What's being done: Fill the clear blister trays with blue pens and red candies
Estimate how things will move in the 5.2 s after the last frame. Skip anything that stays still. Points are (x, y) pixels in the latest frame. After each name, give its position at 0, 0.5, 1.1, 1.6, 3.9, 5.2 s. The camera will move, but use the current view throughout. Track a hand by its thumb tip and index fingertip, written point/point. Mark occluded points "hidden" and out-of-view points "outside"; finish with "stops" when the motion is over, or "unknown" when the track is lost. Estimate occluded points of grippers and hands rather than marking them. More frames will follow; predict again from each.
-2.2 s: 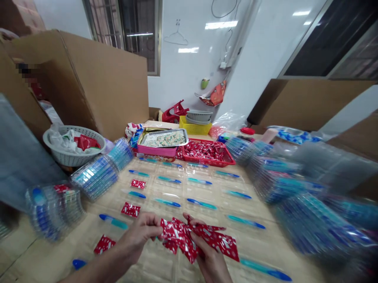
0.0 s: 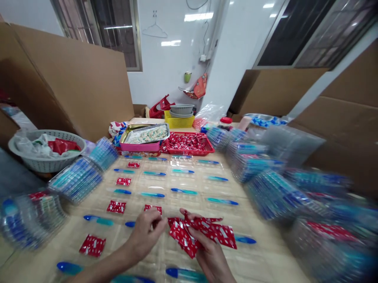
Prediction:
bunch of red candy packets: (201, 233) (199, 239) (192, 247) (189, 261) (209, 227) (208, 241)
red candy packet: hidden (148, 237) (142, 250) stops
left hand: (164, 219)/(160, 228) (139, 236)/(136, 244) (163, 257)/(161, 267) (135, 279)/outside (165, 170)/(166, 166) (153, 184)/(155, 181)
right hand: (190, 227)/(191, 218) (188, 232)/(190, 222) (180, 244)/(182, 232) (176, 258)/(178, 244) (196, 227)/(194, 218) (195, 242)/(191, 231)

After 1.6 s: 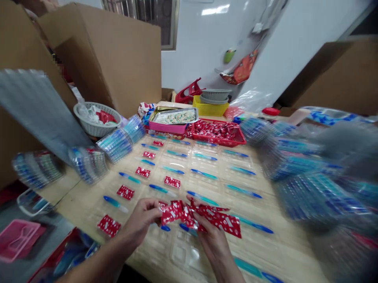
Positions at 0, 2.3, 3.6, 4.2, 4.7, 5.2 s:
bunch of red candy packets: (207, 217) (230, 201) (226, 211) (221, 214) hidden hidden
left hand: (162, 214)/(158, 216) (190, 150)/(191, 146) (177, 160)/(179, 158) (239, 206)/(244, 199) (213, 145)/(215, 145) (219, 150)/(219, 144)
right hand: (195, 212)/(198, 205) (216, 198)/(214, 192) (214, 207)/(210, 201) (210, 215)/(205, 201) unknown

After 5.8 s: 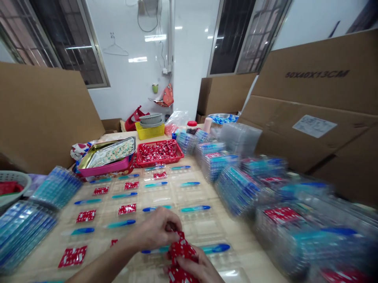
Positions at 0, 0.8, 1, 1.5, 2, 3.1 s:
bunch of red candy packets: (182, 258) (194, 257) (195, 256) (203, 260) (198, 265) outside
left hand: (174, 238)/(181, 239) (167, 212)/(165, 216) (178, 255)/(173, 267) (155, 235)/(152, 237) (171, 250)/(169, 261) outside
right hand: (179, 258)/(172, 253) (195, 241)/(186, 233) (194, 245)/(187, 232) (201, 248)/(196, 236) (199, 254)/(192, 240) outside

